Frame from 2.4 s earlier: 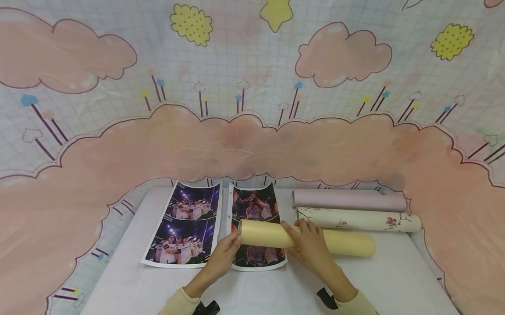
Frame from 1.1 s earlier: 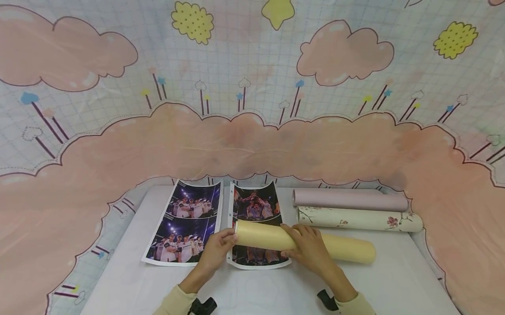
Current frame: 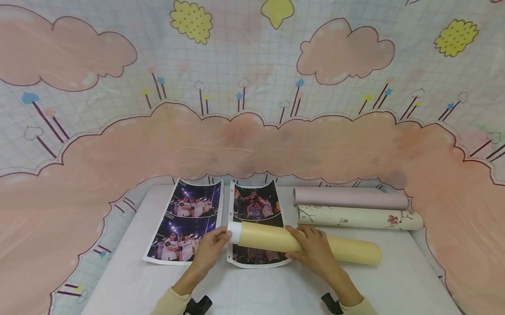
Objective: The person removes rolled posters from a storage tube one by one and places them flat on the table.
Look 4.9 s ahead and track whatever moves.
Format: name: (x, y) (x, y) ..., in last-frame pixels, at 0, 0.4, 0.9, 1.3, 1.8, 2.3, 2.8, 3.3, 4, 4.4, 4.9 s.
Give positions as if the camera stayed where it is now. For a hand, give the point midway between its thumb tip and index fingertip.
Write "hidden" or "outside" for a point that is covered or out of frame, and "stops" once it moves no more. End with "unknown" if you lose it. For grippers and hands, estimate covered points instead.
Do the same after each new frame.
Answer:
yellow poster tube: (311, 244) (308, 244) (312, 244) (316, 245) (322, 243) (329, 244) (334, 242) (339, 242) (343, 243) (346, 243) (349, 245)
left hand: (228, 231) (232, 230) (224, 227) (218, 226) (211, 224) (205, 223) (197, 222) (189, 221) (184, 221) (181, 221) (176, 222)
right hand: (281, 240) (279, 242) (282, 242) (286, 242) (292, 241) (299, 241) (304, 240) (309, 240) (312, 241) (315, 242) (318, 242)

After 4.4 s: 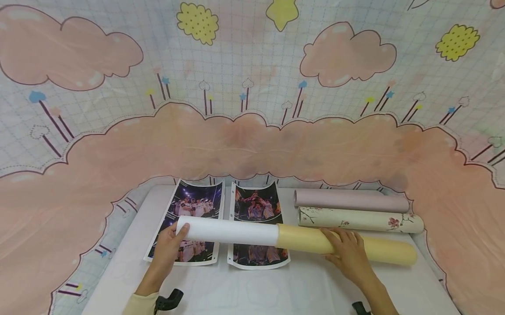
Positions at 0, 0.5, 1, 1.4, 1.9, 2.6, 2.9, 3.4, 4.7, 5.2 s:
yellow poster tube: (347, 244) (350, 247) (364, 250) (369, 249) (367, 236) (363, 224) (363, 220) stops
World Champions poster: (235, 232) (232, 231) (215, 226) (213, 225) (213, 225) (216, 226) (216, 226) (218, 226) (269, 214) (274, 216)
cream floral poster tube: (361, 220) (361, 220) (361, 220) (361, 220) (361, 215) (357, 206) (356, 202) stops
pink poster tube: (351, 200) (351, 200) (351, 200) (351, 200) (351, 200) (350, 192) (349, 189) stops
left hand: (183, 221) (177, 222) (160, 221) (157, 220) (159, 221) (161, 221) (162, 221) (164, 220) (213, 209) (215, 210)
right hand: (317, 243) (320, 243) (333, 245) (338, 247) (340, 235) (339, 222) (338, 219) (329, 212) (281, 228) (283, 222)

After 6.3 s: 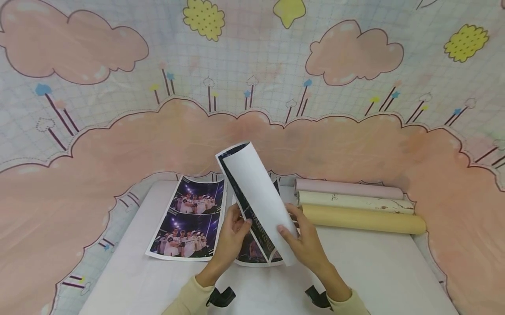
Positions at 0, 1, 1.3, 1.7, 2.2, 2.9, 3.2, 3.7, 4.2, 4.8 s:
World Champions poster: (258, 202) (265, 208) (266, 214) (266, 224) (266, 225) (264, 216) (255, 200) (243, 189) (258, 201) (274, 210)
left hand: (244, 211) (230, 213) (226, 211) (230, 220) (230, 222) (227, 218) (220, 210) (214, 206) (225, 211) (202, 202)
right hand: (277, 215) (292, 211) (293, 214) (291, 220) (292, 224) (300, 216) (304, 215) (289, 221) (286, 217) (316, 217)

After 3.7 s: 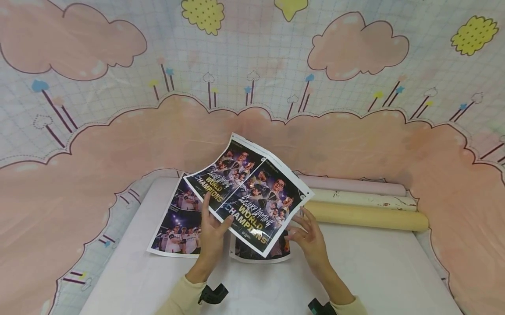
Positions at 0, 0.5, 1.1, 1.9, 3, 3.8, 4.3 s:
World Champions poster: (244, 186) (259, 198) (275, 208) (287, 224) (332, 237) (355, 247) (360, 251)
left hand: (215, 204) (225, 209) (203, 199) (229, 216) (279, 231) (308, 246) (314, 253)
right hand: (291, 218) (287, 215) (318, 215) (331, 221) (365, 233) (385, 239) (388, 244)

